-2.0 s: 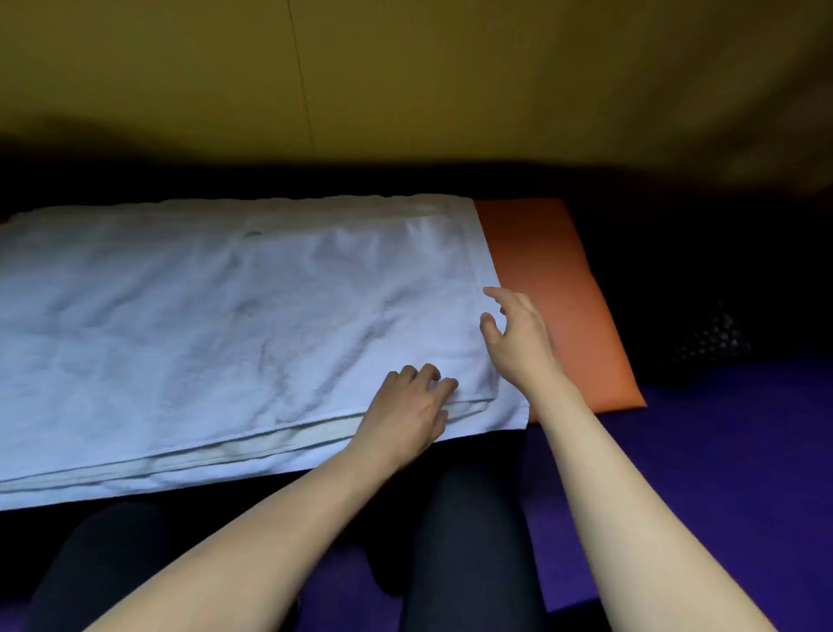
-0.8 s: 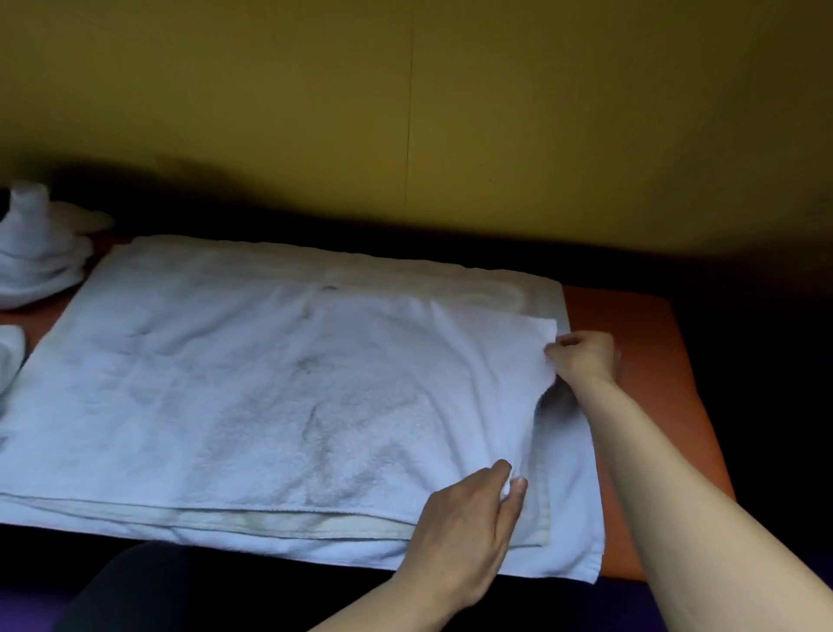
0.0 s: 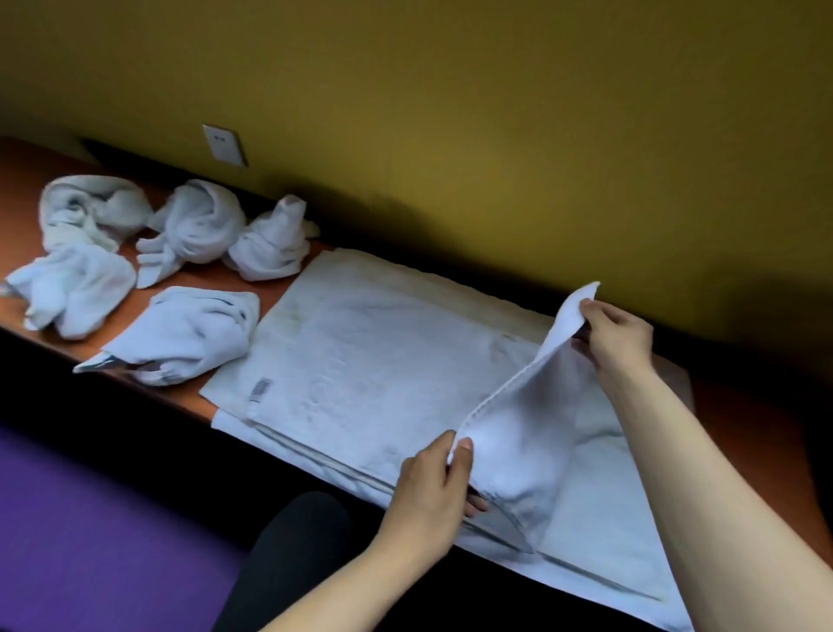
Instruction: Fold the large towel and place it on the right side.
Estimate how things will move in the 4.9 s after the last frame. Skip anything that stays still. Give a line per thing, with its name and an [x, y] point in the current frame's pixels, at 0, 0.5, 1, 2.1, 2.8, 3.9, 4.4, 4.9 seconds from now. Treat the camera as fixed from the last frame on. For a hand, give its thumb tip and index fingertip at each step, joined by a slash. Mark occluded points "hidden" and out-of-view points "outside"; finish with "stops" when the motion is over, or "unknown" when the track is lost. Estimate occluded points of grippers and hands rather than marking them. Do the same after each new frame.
white stained towel with loop: [436, 397] [356, 382] [384, 391] [362, 430] [387, 376] [328, 354] [321, 349] [333, 361]
left hand: [468, 439]/[467, 466] [258, 383]/[272, 413] [258, 393]/[248, 417] [218, 452]/[215, 428] [304, 303]/[302, 308] [280, 378]/[279, 357] [286, 352]/[285, 358] [301, 357]/[303, 359]
right hand: [582, 303]/[580, 301] [381, 252]/[376, 251] [395, 327]/[387, 318] [479, 531]/[479, 527] [496, 350]/[497, 363] [347, 329]/[345, 329] [353, 359]/[353, 350] [368, 373]/[374, 374]

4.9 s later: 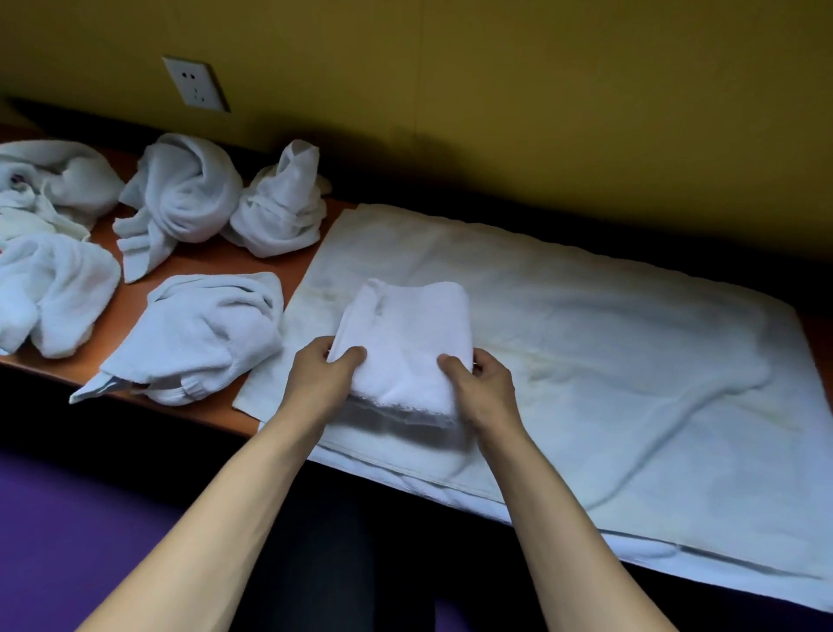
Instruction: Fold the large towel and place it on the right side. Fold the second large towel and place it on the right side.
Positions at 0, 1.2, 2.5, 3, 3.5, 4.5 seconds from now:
white stained towel with loop: [404, 349] [832, 399] outside stops
off-white towel: [540, 365] [540, 365] [540, 365] [500, 367] [521, 371] [504, 373]
left hand: [359, 348]/[358, 349] outside [770, 562]/[768, 490] [776, 533]/[756, 530] outside [802, 520]/[775, 526]
right hand: [444, 357]/[448, 356] outside outside [762, 359]/[761, 370] outside [824, 325]/[822, 328]

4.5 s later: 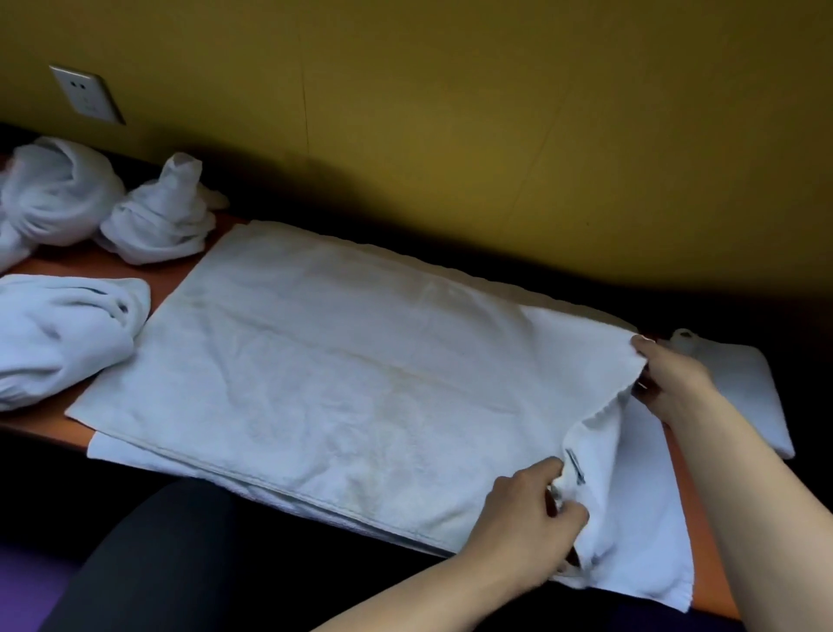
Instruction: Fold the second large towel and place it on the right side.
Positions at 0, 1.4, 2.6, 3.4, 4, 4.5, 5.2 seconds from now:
off-white towel: [371, 384] [225, 374] [263, 356] [205, 457] [253, 394] [289, 352] [278, 354]
left hand: [576, 501]/[555, 508] [90, 373]/[92, 342] [103, 387]/[80, 392] outside [80, 383]/[88, 358] [164, 276]/[154, 288] [232, 381]/[244, 346]
right hand: [628, 337]/[631, 341] [213, 221]/[205, 225] [329, 450]/[360, 457] [410, 568]/[416, 538] [423, 369]/[424, 373] [407, 288]/[410, 301] [386, 357]/[392, 361]

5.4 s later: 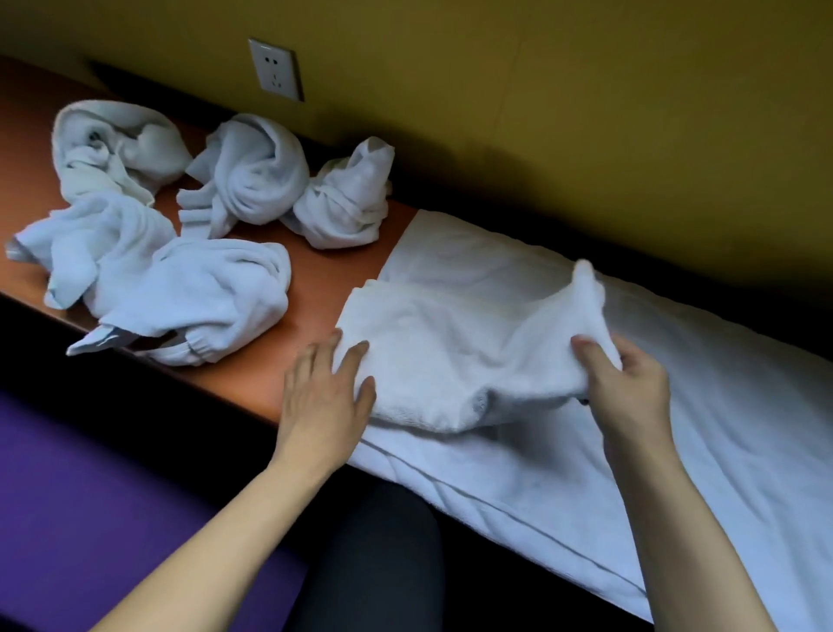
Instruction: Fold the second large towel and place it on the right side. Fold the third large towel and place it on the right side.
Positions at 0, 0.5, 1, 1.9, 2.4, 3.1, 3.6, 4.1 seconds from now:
off-white towel: [462, 358] [408, 334] [400, 340] [630, 434] outside outside outside outside
white wrinkled towel: [696, 456] [696, 456] [696, 456] [696, 456] [696, 456] [696, 456] [696, 456] [522, 389]
left hand: [366, 377]/[360, 348] [293, 331]/[324, 339] [362, 346]/[338, 340] [647, 485]/[604, 428] outside outside outside outside
right hand: [579, 336]/[571, 339] [319, 355]/[338, 359] [434, 342]/[451, 352] [743, 494]/[742, 481] outside outside outside outside

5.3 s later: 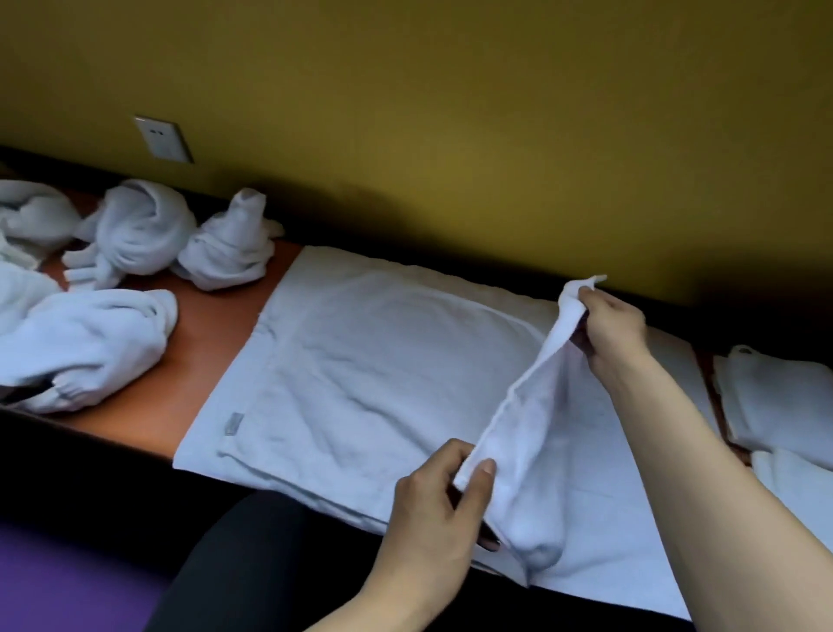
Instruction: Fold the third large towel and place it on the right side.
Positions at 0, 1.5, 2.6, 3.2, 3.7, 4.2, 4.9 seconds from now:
white wrinkled towel: [416, 397] [350, 397] [339, 444] [374, 404] [369, 404] [303, 380] [307, 382]
left hand: [491, 462]/[490, 480] [242, 421]/[240, 431] [220, 431]/[220, 432] [294, 328]/[283, 323] [356, 426]/[364, 389] [257, 412]/[253, 383] [276, 389]/[278, 396]
right hand: [580, 293]/[573, 290] [444, 499]/[444, 517] [493, 456]/[489, 466] [488, 352]/[488, 365] [463, 430]/[474, 444] [333, 357]/[326, 354] [349, 378]/[366, 389]

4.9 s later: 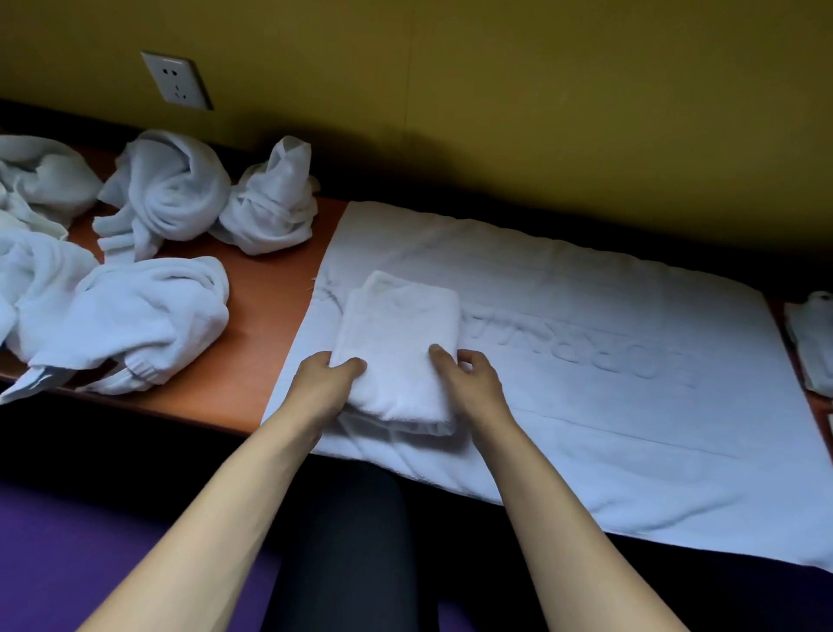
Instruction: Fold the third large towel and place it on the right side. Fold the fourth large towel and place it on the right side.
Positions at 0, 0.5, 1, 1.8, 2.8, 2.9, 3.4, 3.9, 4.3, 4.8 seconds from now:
white wrinkled towel: [398, 352] [533, 376] [823, 466] outside outside outside outside outside hidden hidden
white towel with embossed lettering: [547, 365] [547, 365] [547, 365] [547, 365] [535, 367] [537, 368] [519, 367] [513, 359] [484, 358] [422, 361]
left hand: [358, 360]/[360, 367] [479, 389]/[477, 372] [730, 465]/[732, 443] outside outside/[808, 517] [832, 518]/[807, 522] [831, 517]/[814, 511] [764, 459]/[739, 488] [492, 385]/[512, 418] [274, 414]/[304, 412]
right hand: [435, 346]/[447, 356] [562, 379]/[559, 369] [819, 466]/[817, 455] outside [823, 387]/[820, 400] [797, 377]/[796, 399] [759, 329]/[784, 313] [762, 260]/[752, 255] [586, 187]/[577, 179] [388, 183]/[395, 164]

